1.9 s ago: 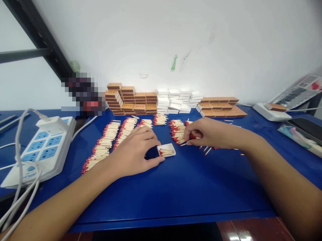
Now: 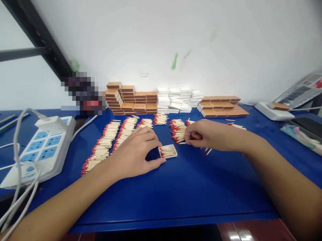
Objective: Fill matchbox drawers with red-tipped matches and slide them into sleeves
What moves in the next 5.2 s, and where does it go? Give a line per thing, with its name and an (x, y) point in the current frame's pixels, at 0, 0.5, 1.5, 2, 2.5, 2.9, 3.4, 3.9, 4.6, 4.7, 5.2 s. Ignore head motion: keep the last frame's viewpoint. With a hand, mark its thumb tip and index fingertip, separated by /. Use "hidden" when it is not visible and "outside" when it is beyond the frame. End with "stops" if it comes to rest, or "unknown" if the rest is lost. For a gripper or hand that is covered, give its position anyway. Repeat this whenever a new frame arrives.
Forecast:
red-tipped match: (183, 143) (182, 144) (167, 149) hidden hidden hidden hidden hidden hidden hidden hidden
red-tipped match: hidden hidden hidden (180, 141) (181, 142) (180, 141) (169, 150) hidden hidden hidden hidden
right hand: (193, 143)/(194, 146) (189, 145)/(190, 146) (174, 147)/(176, 150) (188, 140)/(188, 145) (190, 142)/(193, 145) (187, 140)/(189, 144) (177, 148)/(179, 152) (188, 139)/(187, 143) (186, 139)/(186, 143) stops

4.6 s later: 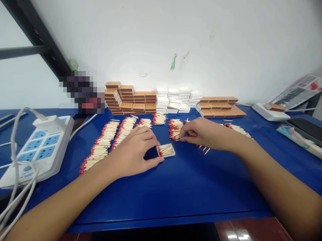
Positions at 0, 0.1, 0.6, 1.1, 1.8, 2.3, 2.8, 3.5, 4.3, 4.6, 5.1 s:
red-tipped match: (178, 139) (178, 140) (178, 139) (170, 143) (167, 150) hidden hidden hidden hidden hidden hidden
red-tipped match: hidden hidden hidden hidden hidden hidden (178, 138) (177, 140) (175, 143) (173, 141) (170, 144)
right hand: (185, 139)/(184, 143) (185, 139)/(183, 142) (184, 139)/(183, 142) (175, 142)/(176, 145) (172, 148)/(174, 152) (183, 138)/(181, 141) (183, 138)/(181, 139) (184, 140)/(186, 143) (180, 142)/(184, 146) (177, 140)/(177, 145) (174, 142)/(177, 145)

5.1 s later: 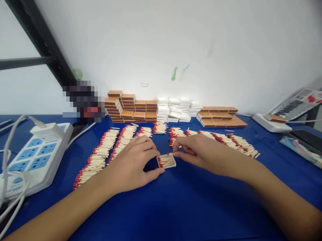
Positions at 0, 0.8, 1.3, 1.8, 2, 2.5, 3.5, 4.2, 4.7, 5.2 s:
red-tipped match: hidden (177, 147) (174, 151) (167, 156) (166, 159) hidden hidden hidden hidden hidden
red-tipped match: hidden hidden hidden hidden hidden (176, 147) (177, 151) (176, 149) (165, 158) hidden
right hand: (175, 153)/(177, 157) (182, 147)/(179, 150) (176, 150)/(180, 154) (172, 155)/(173, 158) (173, 157)/(174, 161) (183, 145)/(183, 149) (185, 151)/(186, 155) (181, 149)/(182, 152) (170, 156)/(169, 159) (186, 145)/(188, 148)

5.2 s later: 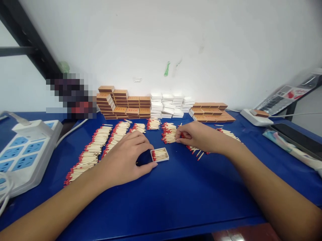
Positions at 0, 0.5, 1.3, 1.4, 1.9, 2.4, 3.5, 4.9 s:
red-tipped match: hidden (174, 143) (170, 143) (170, 143) (160, 150) hidden hidden hidden
red-tipped match: hidden hidden hidden hidden hidden hidden (170, 143) (160, 153)
right hand: (179, 140)/(181, 143) (179, 142)/(184, 146) (172, 138)/(175, 142) (172, 137)/(175, 141) (167, 150)/(169, 153) (171, 144)/(173, 147) (175, 142)/(177, 145) (168, 153)/(168, 158)

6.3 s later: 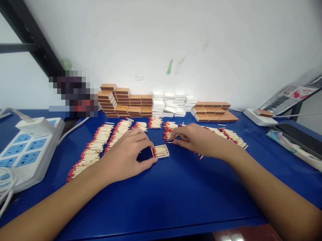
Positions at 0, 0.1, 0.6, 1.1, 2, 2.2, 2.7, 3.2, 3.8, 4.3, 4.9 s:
red-tipped match: (170, 141) (169, 142) (162, 146) (161, 149) hidden hidden hidden hidden hidden hidden hidden
red-tipped match: hidden hidden hidden hidden (170, 138) (169, 139) (165, 144) (160, 154) hidden hidden hidden
right hand: (175, 141)/(174, 144) (175, 140)/(176, 145) (169, 145)/(170, 149) (167, 147)/(168, 150) (175, 138)/(175, 141) (176, 138)/(176, 141) (170, 144)/(173, 147) (168, 154)/(168, 159) (167, 151)/(167, 155) (166, 149)/(169, 151) (166, 150)/(170, 152)

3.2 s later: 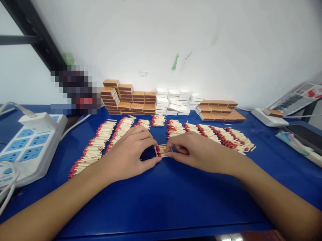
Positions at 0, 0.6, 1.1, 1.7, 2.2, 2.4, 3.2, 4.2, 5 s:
left hand: (160, 157)/(158, 151) (161, 157)/(158, 152) (162, 157)/(159, 151) (162, 157)/(160, 153) (161, 157)/(158, 153) (161, 158)/(158, 154) (161, 157)/(160, 155) (161, 160)/(159, 153) (158, 152)/(154, 145)
right hand: (172, 153)/(171, 157) (170, 150)/(170, 154) (170, 148)/(172, 150) (169, 148)/(173, 151) (166, 150)/(171, 153) (166, 149)/(171, 153) (165, 149)/(168, 151) (173, 112)/(173, 114) (175, 126)/(177, 118)

